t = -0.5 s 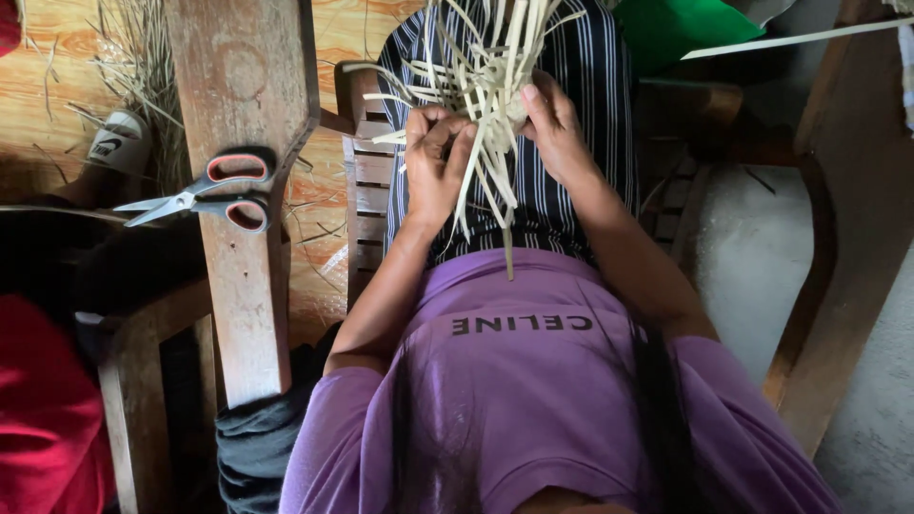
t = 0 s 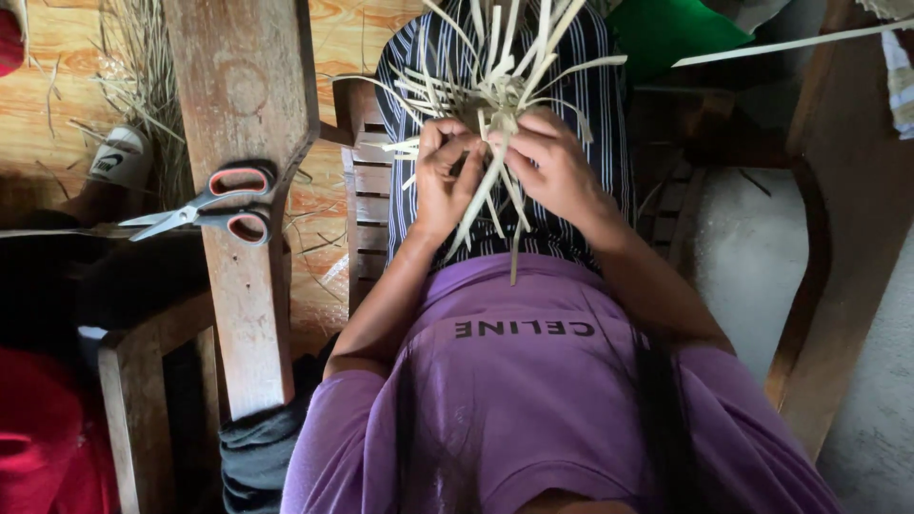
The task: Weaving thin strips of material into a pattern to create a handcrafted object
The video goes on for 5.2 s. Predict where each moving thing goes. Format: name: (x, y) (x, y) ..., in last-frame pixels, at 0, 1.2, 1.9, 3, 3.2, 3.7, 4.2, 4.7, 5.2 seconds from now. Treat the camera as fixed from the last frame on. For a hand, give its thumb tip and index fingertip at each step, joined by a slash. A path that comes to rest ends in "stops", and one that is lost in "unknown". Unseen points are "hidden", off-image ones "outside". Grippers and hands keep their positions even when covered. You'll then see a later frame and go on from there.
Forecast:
left hand: (482, 145)/(483, 144) (480, 147)/(480, 147) (488, 158)/(481, 154) (478, 151)/(479, 149) (478, 146)/(475, 144) (500, 161)/(484, 165) (483, 147)/(486, 146) (483, 145)/(482, 153) (488, 145)/(481, 155)
right hand: (500, 143)/(504, 148) (492, 177)/(499, 175) (500, 113)/(480, 103) (482, 163)/(484, 163) (481, 171)/(501, 163) (489, 141)/(491, 152) (507, 137)/(502, 140) (495, 146)/(498, 144) (501, 165)/(504, 167)

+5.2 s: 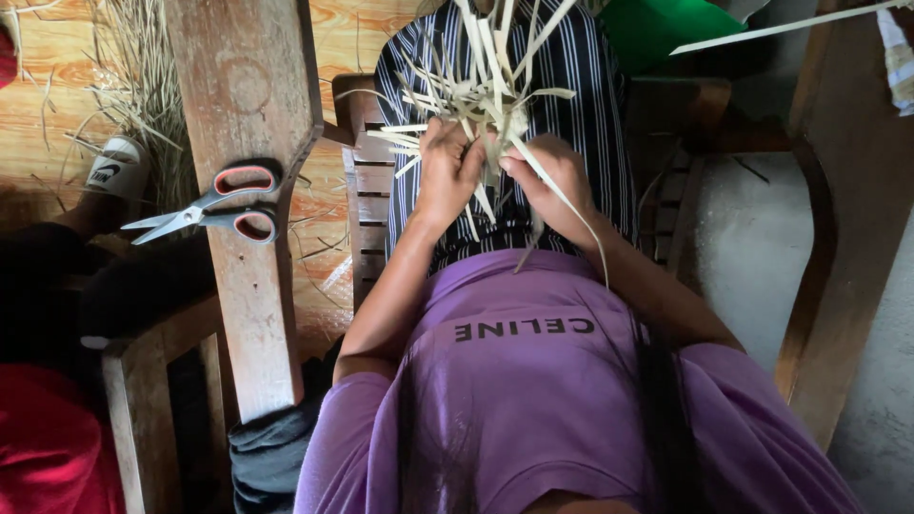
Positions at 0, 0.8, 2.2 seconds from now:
woven palm-strip piece with loose ends: (490, 111) (482, 113) (472, 99)
left hand: (493, 139)/(487, 150) (503, 148)/(504, 134) (468, 98)/(446, 128)
right hand: (506, 159)/(510, 161) (540, 102)/(525, 95) (499, 166)/(493, 162)

